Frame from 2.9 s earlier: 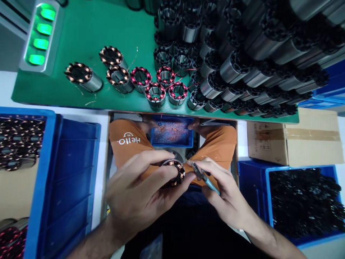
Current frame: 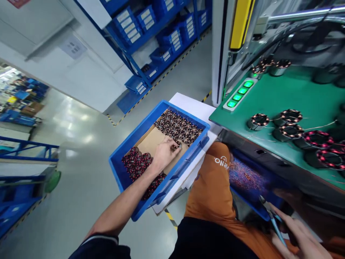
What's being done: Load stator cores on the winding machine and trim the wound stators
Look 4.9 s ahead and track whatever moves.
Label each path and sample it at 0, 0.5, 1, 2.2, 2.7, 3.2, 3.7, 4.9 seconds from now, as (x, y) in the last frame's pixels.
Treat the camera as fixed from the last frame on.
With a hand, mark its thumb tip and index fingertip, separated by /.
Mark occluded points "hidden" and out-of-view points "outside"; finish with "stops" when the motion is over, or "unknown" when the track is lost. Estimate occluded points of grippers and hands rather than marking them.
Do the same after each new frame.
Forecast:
blue-handled wire cutters: (271, 214) (254, 198) (271, 200) (309, 201) (317, 210) (312, 208) (287, 219) (263, 199)
copper-wound stator: (259, 122) (259, 122) hidden outside outside outside (203, 142) hidden
copper-wound stator: (288, 132) (288, 132) (288, 132) (288, 132) (288, 132) (288, 132) (288, 132) (254, 111)
left hand: (229, 145)/(227, 145) (254, 131)/(252, 123) unknown
right hand: (324, 228)/(318, 205) (320, 230)/(308, 203) outside/(334, 220) outside outside outside outside/(344, 214) (330, 250)/(324, 219)

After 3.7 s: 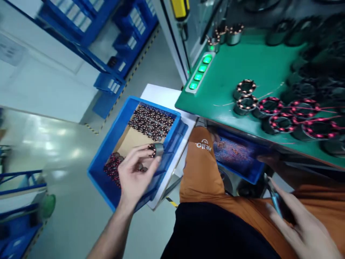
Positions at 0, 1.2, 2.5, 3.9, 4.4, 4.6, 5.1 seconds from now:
blue-handled wire cutters: (273, 194) (250, 183) (281, 196) (259, 173) (267, 197) (260, 193) (244, 184)
copper-wound stator: (246, 105) (228, 99) (268, 179) (251, 155) (146, 157) (156, 164) hidden
left hand: (211, 153)/(207, 151) (292, 102)/(294, 101) outside/(329, 220) (319, 177)/(302, 175) (202, 155)/(203, 151) (211, 154)/(212, 152) (245, 118)/(245, 105)
right hand: (320, 204)/(318, 178) (310, 210)/(304, 186) (342, 242)/(338, 200) (326, 209)/(324, 179) (311, 198)/(305, 181) unknown

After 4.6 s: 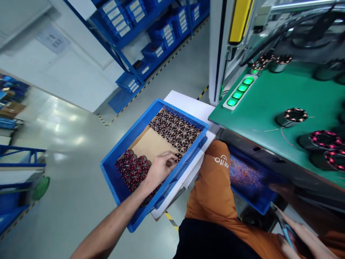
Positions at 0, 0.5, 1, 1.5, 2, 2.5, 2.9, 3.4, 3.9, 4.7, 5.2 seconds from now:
blue-handled wire cutters: (273, 214) (258, 201) (279, 203) (317, 211) (319, 220) (311, 200) (323, 211) (293, 192) (289, 219) (280, 197) (310, 207)
copper-wound stator: (292, 117) (292, 117) (318, 108) (324, 191) (320, 199) (326, 188) (336, 195) (306, 178) (169, 141) hidden hidden
red-wound stator: (332, 160) (332, 160) (332, 160) (332, 160) (332, 160) (332, 160) (332, 160) (332, 160) (332, 160) (279, 130) (287, 171)
left hand: (227, 161)/(228, 158) (284, 134)/(285, 121) outside outside outside outside outside outside (217, 153)/(212, 149) outside outside

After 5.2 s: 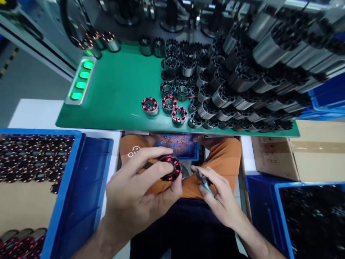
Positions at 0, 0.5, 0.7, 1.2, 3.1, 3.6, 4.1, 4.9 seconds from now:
blue-handled wire cutters: (203, 181) (199, 190) (201, 191) (200, 180) hidden hidden (188, 197) (191, 183)
red-wound stator: (170, 168) (170, 185) (172, 186) (173, 173) hidden hidden hidden hidden
red-wound stator: (150, 106) (150, 106) (150, 106) (150, 106) (150, 106) (150, 106) (150, 106) (161, 176)
left hand: (224, 165)/(224, 168) (234, 181)/(223, 184) (234, 184)/(224, 187) (228, 172)/(226, 170) (45, 229)/(27, 232) unknown
right hand: (249, 179)/(237, 163) (246, 193)/(230, 170) (248, 192)/(230, 174) (248, 181)/(238, 158) unknown

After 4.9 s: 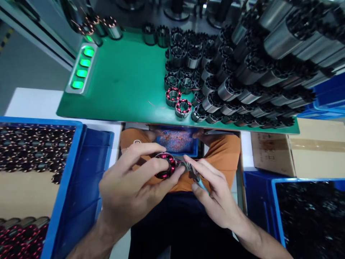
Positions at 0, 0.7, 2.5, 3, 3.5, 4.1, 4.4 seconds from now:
blue-handled wire cutters: (194, 173) (199, 180) hidden hidden (199, 175) (207, 171) (202, 174)
red-wound stator: (165, 165) (174, 172) hidden hidden hidden hidden hidden
red-wound stator: (183, 109) (183, 109) (183, 109) (183, 109) (183, 109) (189, 150) (180, 165)
left hand: (228, 162)/(219, 164) (236, 169)/(227, 168) (22, 213)/(8, 204) unknown
right hand: (242, 177)/(231, 151) (247, 182)/(231, 159) unknown

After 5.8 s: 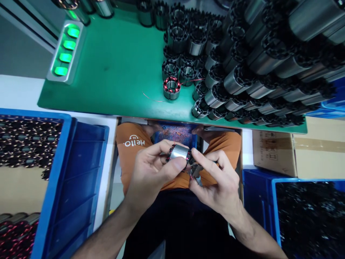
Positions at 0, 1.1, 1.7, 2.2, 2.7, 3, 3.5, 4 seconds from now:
blue-handled wire cutters: (196, 170) hidden hidden (197, 170) (198, 166) (191, 170) (192, 176) (192, 176)
red-wound stator: (172, 88) (172, 88) (172, 88) (141, 101) (162, 151) (157, 165) (151, 171) (154, 172)
left hand: (239, 153)/(234, 155) (16, 189)/(16, 198) (4, 192)/outside (216, 97)/(216, 83) (231, 154)/(227, 156) (230, 162)/(218, 162) (229, 166)/(217, 166) (224, 163)/(220, 166)

